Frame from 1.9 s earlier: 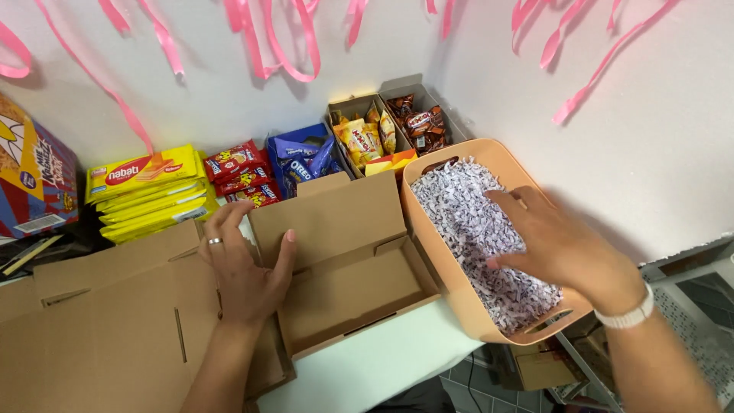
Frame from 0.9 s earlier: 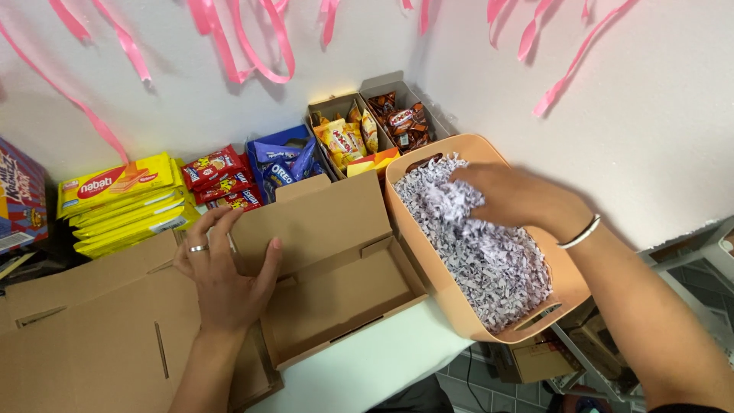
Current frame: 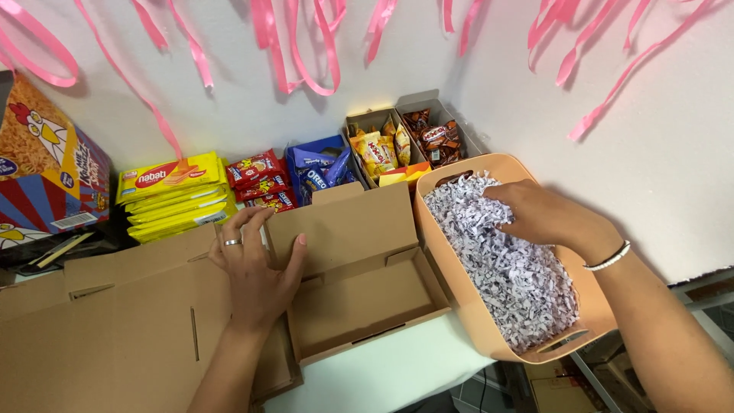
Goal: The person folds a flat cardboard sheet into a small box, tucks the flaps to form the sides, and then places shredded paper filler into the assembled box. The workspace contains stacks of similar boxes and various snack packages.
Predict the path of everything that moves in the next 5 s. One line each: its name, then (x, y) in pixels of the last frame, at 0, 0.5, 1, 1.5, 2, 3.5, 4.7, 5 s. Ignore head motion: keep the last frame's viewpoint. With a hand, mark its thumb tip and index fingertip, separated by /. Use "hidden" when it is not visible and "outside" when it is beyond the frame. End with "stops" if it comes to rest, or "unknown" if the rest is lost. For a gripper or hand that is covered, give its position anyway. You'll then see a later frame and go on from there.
handful of white shredded paper: (489, 210) (495, 199) (480, 219) (483, 223) (496, 209) (534, 181) (378, 247) (381, 242)
left hand: (302, 238)/(273, 213) (305, 242)/(277, 214) (307, 242)/(279, 210) (307, 239)/(272, 204) (286, 236)/(254, 212) (292, 243)/(280, 233) (357, 301)/(344, 254) (345, 280)/(343, 265)
right hand: (506, 229)/(479, 204) (484, 220)/(490, 200) (466, 260)/(459, 198) (477, 272)/(468, 196) (496, 223)/(485, 202) (526, 202)/(535, 159) (381, 259)/(364, 242) (370, 261)/(363, 252)

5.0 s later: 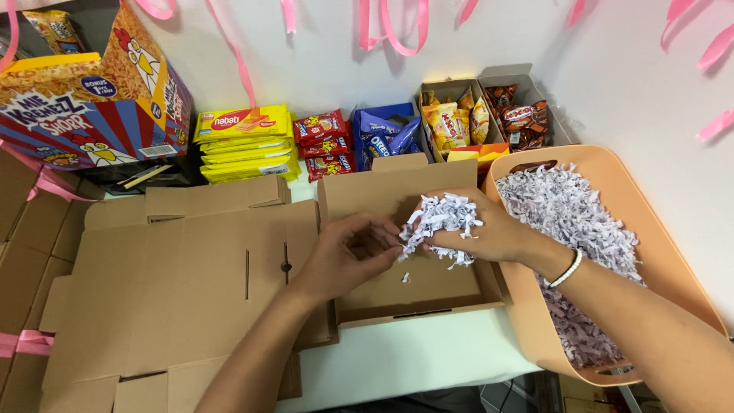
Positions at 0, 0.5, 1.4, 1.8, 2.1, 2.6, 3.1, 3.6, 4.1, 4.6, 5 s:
handful of white shredded paper: (443, 223) (441, 226) (432, 235) (433, 235) (440, 233) (435, 231) stops
left hand: (397, 255)/(398, 239) (404, 263)/(400, 243) (405, 241)/(403, 230) (392, 244)/(386, 246) (378, 246)/(375, 252) (396, 247)/(396, 245) (402, 244)/(399, 229) (400, 242)/(392, 242) (407, 237)/(409, 232) (396, 235)/(396, 235) (345, 211)/(347, 211)
right hand: (427, 239)/(421, 230) (415, 247)/(416, 233) (419, 247)/(403, 235) (417, 247)/(399, 233) (419, 247)/(402, 236) (424, 243)/(413, 236) (428, 246)/(411, 231) (423, 246)/(410, 232) (419, 249)/(398, 232) (428, 241)/(414, 228) (427, 241)/(413, 229)

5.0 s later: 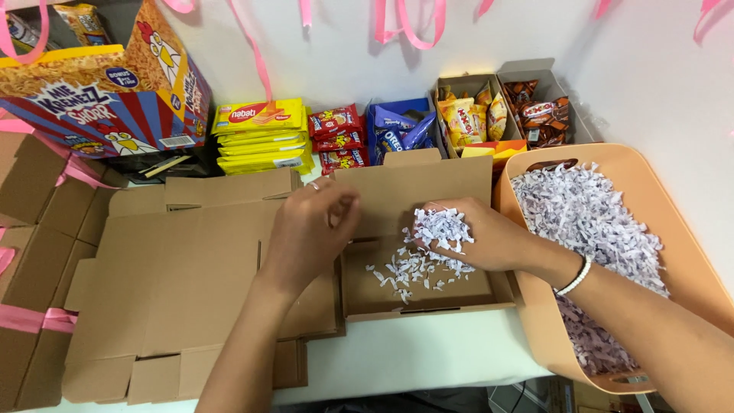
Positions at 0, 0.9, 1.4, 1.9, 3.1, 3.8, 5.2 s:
handful of white shredded paper: (442, 228) (442, 232) (441, 234) (452, 217) (445, 225) stops
left hand: (355, 202)/(358, 202) (346, 244)/(349, 245) (383, 266)/(389, 256) (400, 236)/(408, 222) (420, 243)/(420, 218) (408, 234)/(410, 233) (413, 244)/(410, 242)
right hand: (438, 235)/(424, 223) (431, 248)/(408, 231) (427, 250)/(411, 240) (437, 228)/(427, 216) (431, 243)/(414, 225) (424, 236)/(419, 232) (423, 245)/(413, 233)

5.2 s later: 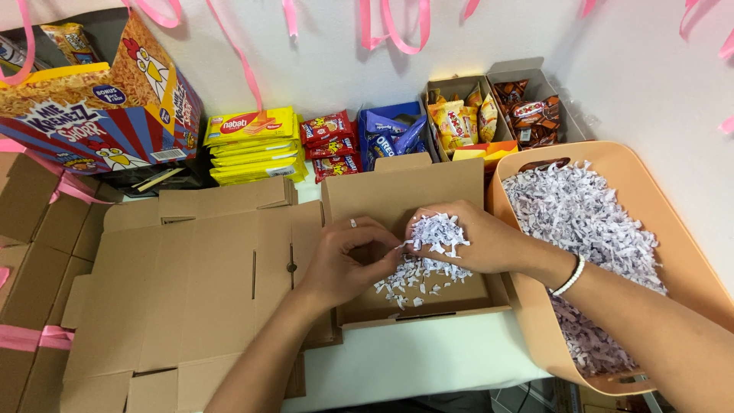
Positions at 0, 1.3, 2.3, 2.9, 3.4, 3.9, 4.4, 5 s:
handful of white shredded paper: (438, 234) (436, 233) (434, 237) (437, 235) (434, 235) (427, 251) (434, 248) (442, 235)
left hand: (403, 252)/(399, 249) (400, 240)/(402, 237) (399, 235)/(400, 228) (395, 236)/(396, 220) (403, 243)/(400, 231) (398, 251)/(398, 244) (398, 254)/(402, 249) (398, 262)/(407, 256)
right hand: (414, 252)/(403, 240) (417, 245)/(402, 233) (414, 259)/(399, 241) (417, 255)/(402, 238) (417, 252)/(399, 231) (414, 267)/(396, 244) (426, 265)/(401, 247) (412, 243)/(409, 241)

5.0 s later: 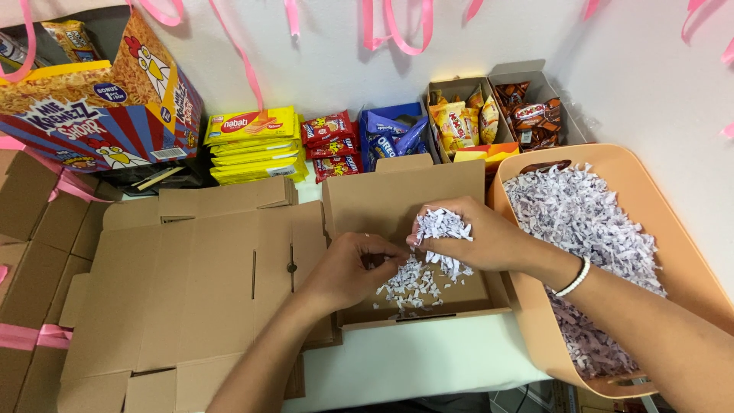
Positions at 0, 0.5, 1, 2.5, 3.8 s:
handful of white shredded paper: (444, 235) (443, 235) (454, 223) (471, 193) (445, 174)
left hand: (399, 262)/(408, 256) (415, 263)/(411, 245) (415, 271)/(421, 258) (413, 276)/(425, 250) (400, 264)/(409, 251)
right hand: (413, 243)/(411, 241) (418, 243)/(409, 240) (418, 225)/(417, 219) (433, 188)/(431, 182) (411, 156)/(405, 160)

